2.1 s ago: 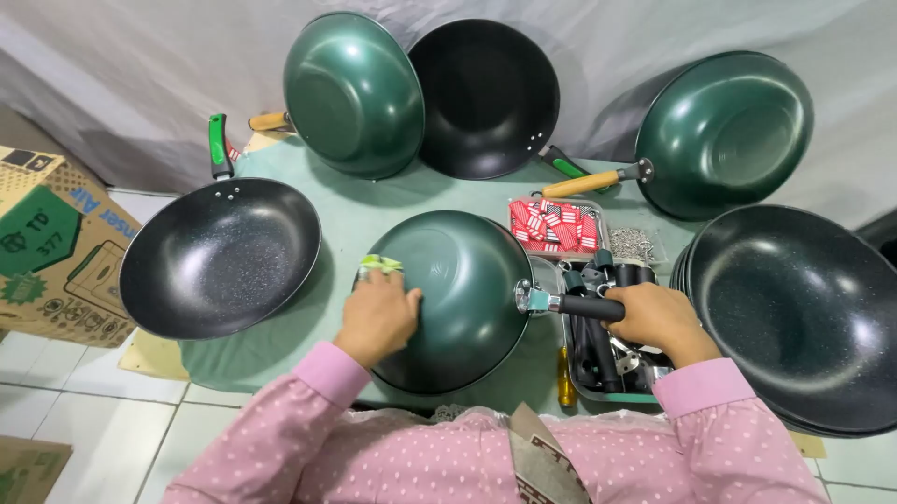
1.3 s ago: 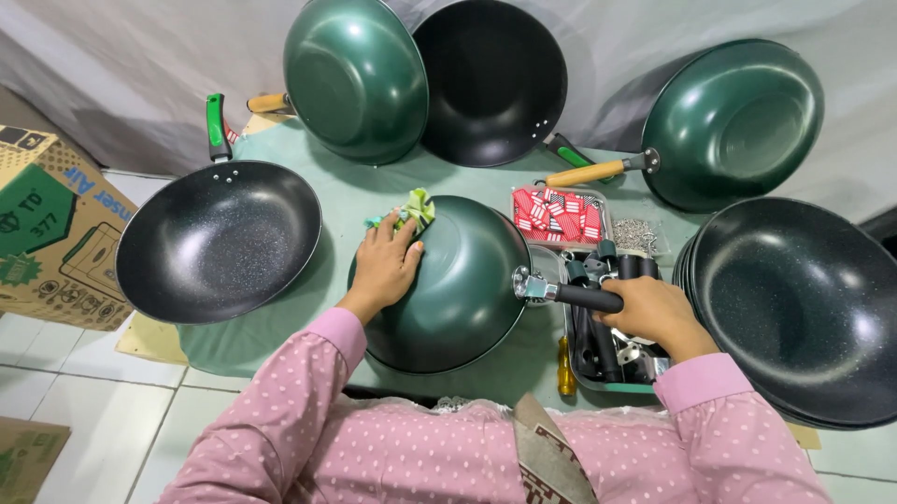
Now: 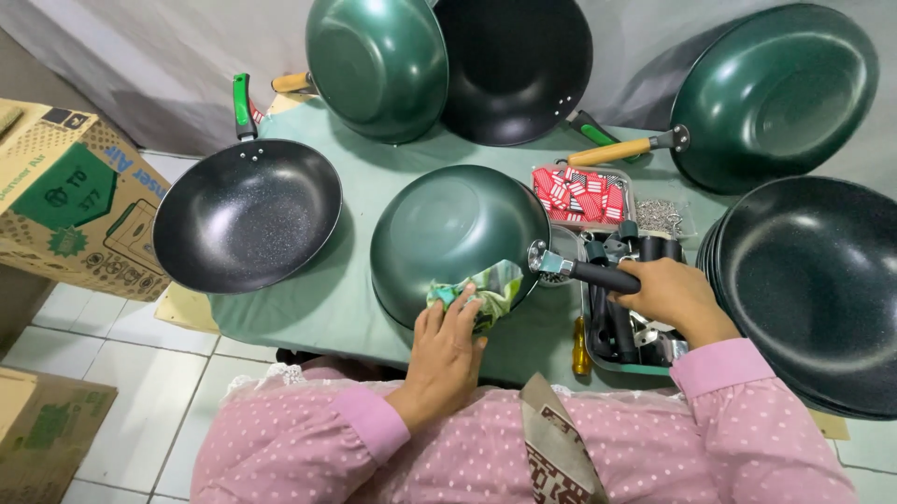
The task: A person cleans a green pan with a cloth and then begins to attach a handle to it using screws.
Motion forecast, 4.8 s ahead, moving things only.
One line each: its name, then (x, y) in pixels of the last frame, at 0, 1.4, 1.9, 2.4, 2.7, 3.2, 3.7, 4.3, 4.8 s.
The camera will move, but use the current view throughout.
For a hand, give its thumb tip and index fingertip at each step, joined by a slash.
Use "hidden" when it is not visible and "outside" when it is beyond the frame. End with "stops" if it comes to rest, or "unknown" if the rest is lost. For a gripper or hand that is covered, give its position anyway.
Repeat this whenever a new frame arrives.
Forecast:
green patterned cloth: (482, 291) (408, 216) (487, 234) (459, 181) (417, 184) (417, 224) (500, 224) (502, 175) (419, 186)
left hand: (479, 338)/(478, 303) (406, 244)/(401, 243) (473, 257)/(488, 233) (454, 199)/(458, 187) (412, 204)/(416, 193) (420, 245)/(416, 236) (496, 243)/(487, 215) (502, 176)/(501, 178) (420, 191)/(418, 189)
right hand: (616, 298)/(617, 273) (622, 303)/(619, 274) (623, 301)/(620, 272) (623, 304)/(621, 275) (618, 302)/(618, 275) (623, 300)/(620, 275) (621, 304)/(620, 276) (623, 305)/(624, 284) (622, 306)/(625, 290)

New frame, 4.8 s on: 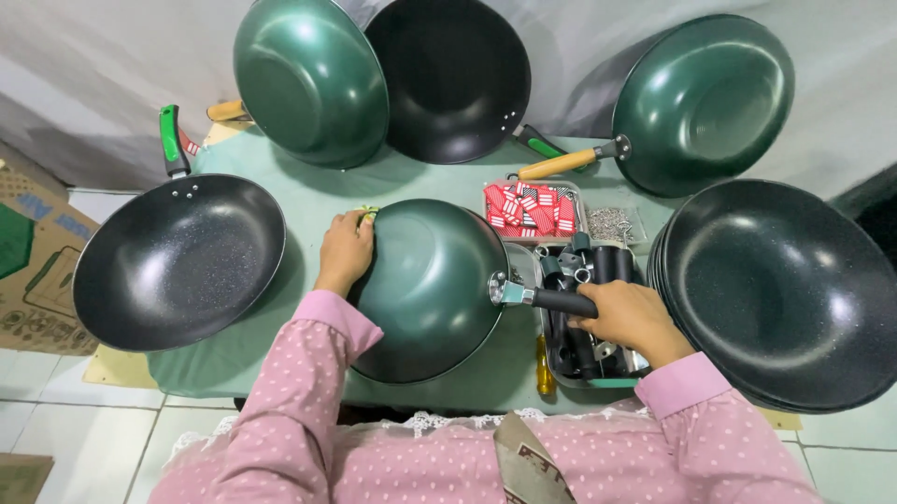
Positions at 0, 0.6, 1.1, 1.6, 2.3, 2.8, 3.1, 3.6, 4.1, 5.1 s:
green patterned cloth: (366, 214) (316, 306) (411, 314) (468, 223) (352, 222) (314, 316) (359, 317) (466, 239) (436, 189) (315, 277)
left hand: (366, 220)/(366, 217) (327, 319)/(314, 307) (442, 375)/(433, 330) (486, 258)/(486, 239) (354, 232)/(357, 224) (326, 330)/(312, 318) (400, 365)/(369, 326) (480, 276)/(484, 255) (457, 205)/(455, 199) (321, 299)/(314, 280)
right hand: (577, 323)/(579, 306) (574, 324)/(577, 305) (572, 323)/(574, 310) (580, 327)/(571, 295) (575, 333)/(572, 303) (570, 325)/(568, 298) (570, 324)/(572, 310) (574, 321)/(570, 290) stops

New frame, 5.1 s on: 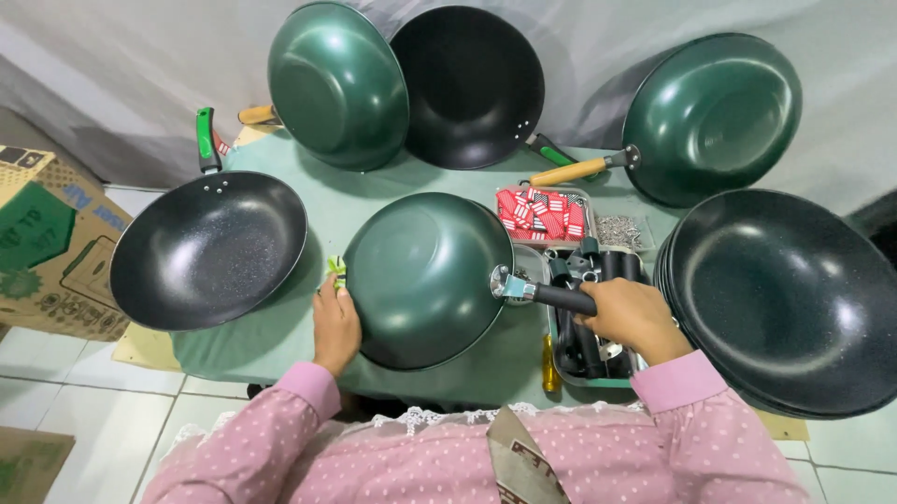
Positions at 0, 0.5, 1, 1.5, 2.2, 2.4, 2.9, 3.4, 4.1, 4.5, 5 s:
green patterned cloth: (336, 270) (428, 302) (478, 214) (424, 221) (355, 230) (333, 271) (424, 301) (467, 214) (369, 222) (347, 271) (451, 274)
left hand: (341, 291)/(335, 273) (446, 353)/(447, 314) (508, 239)/(507, 231) (460, 192)/(458, 192) (362, 238)/(353, 236) (345, 284)/(335, 276) (447, 356)/(437, 310) (472, 229)/(473, 217) (374, 238)/(365, 225) (358, 292)/(344, 272) (463, 315)/(467, 282)

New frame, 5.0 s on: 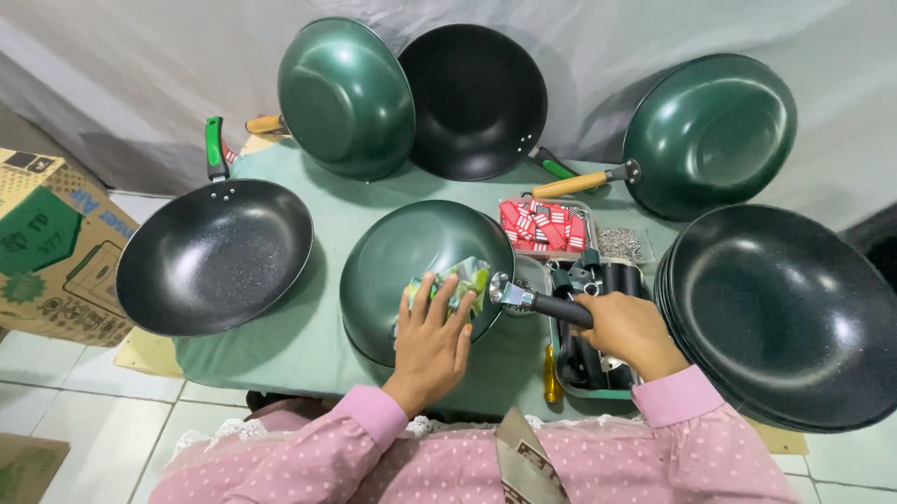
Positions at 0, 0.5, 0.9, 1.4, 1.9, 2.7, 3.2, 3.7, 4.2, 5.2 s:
green pan with black handle: (426, 284) (426, 283) (428, 286) (427, 285) (426, 281) (426, 275) (426, 273) (432, 268) (433, 265) (424, 264)
green patterned cloth: (457, 286) (459, 218) (426, 233) (384, 253) (339, 274) (482, 273) (476, 270) (497, 284) (638, 300) (465, 296)
left hand: (469, 325)/(473, 293) (517, 225)/(507, 231) (467, 179)/(450, 199) (377, 206)/(371, 221) (347, 282)/(339, 287) (502, 303)/(517, 277) (519, 294)/(522, 278) (540, 300)/(546, 281) (643, 340)/(670, 324) (450, 331)/(466, 301)
right hand: (581, 335)/(577, 305) (588, 333)/(585, 302) (590, 329)/(584, 297) (587, 324)/(582, 295) (581, 323)/(579, 297) (580, 332)/(576, 304) (584, 335)/(592, 315) (650, 275)/(618, 293) (668, 272)/(626, 288) (614, 305)/(618, 282)

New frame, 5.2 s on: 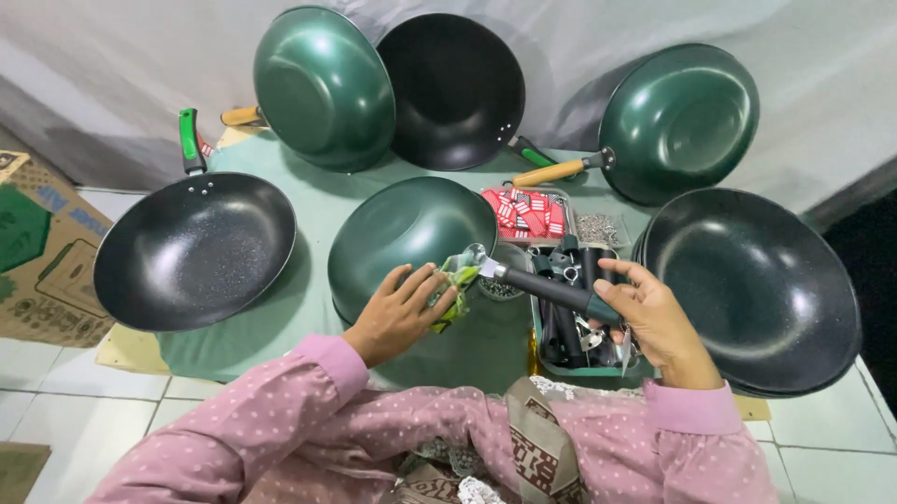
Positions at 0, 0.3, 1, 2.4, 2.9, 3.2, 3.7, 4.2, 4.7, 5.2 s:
green pan with black handle: (412, 253) (409, 243) (388, 228) (206, 251) (204, 256) (197, 246) stops
green patterned cloth: (454, 284) (383, 276) (305, 188) (81, 304) (93, 312) (104, 320) (363, 258) (644, 296) (684, 293) (685, 282)
dark pan without handle: (751, 288) (751, 288) (751, 288) (751, 288) (751, 288) (751, 288) (751, 288) (751, 288) (734, 283) (741, 295)
left hand: (440, 318)/(455, 288) (367, 285)/(378, 272) (294, 194)/(291, 186) (109, 316)/(50, 312) (120, 330)/(73, 321) (124, 330)/(77, 330) (374, 265)/(356, 211) (657, 303)/(629, 288) (706, 300)/(653, 286) (706, 292)/(656, 270)
right hand: (598, 287)/(601, 266) (596, 271)/(587, 263) (497, 238)/(491, 239) (271, 245)/(281, 234) (253, 246)/(284, 230) (350, 277)/(348, 266) (655, 283)/(662, 258) (690, 359)/(695, 344) (705, 345)/(703, 345) (717, 336)/(720, 340)

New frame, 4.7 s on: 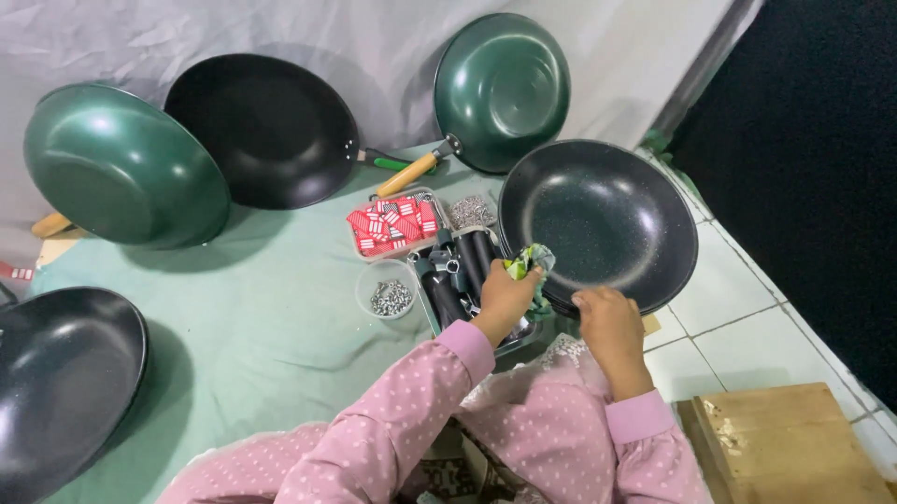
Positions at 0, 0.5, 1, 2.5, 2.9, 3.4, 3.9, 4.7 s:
green patterned cloth: (530, 266) (529, 255) (524, 255) (183, 384) (193, 366) (182, 353) (372, 306) (454, 310)
dark pan without handle: (598, 225) (602, 236) (611, 227) (268, 304) (259, 290) (242, 289) stops
left hand: (544, 269)/(507, 267) (545, 260)/(505, 251) (534, 258)/(509, 247) (184, 388)/(172, 384) (190, 373)/(176, 370) (196, 357)/(150, 343) (394, 312)/(375, 281) (460, 322)/(449, 295)
right hand: (575, 300)/(576, 299) (570, 295)/(576, 296) (633, 316)/(638, 316) (326, 242)/(323, 216) (322, 242)/(326, 222) (392, 209)/(384, 202) (460, 247)/(452, 239) (480, 310)/(478, 310)

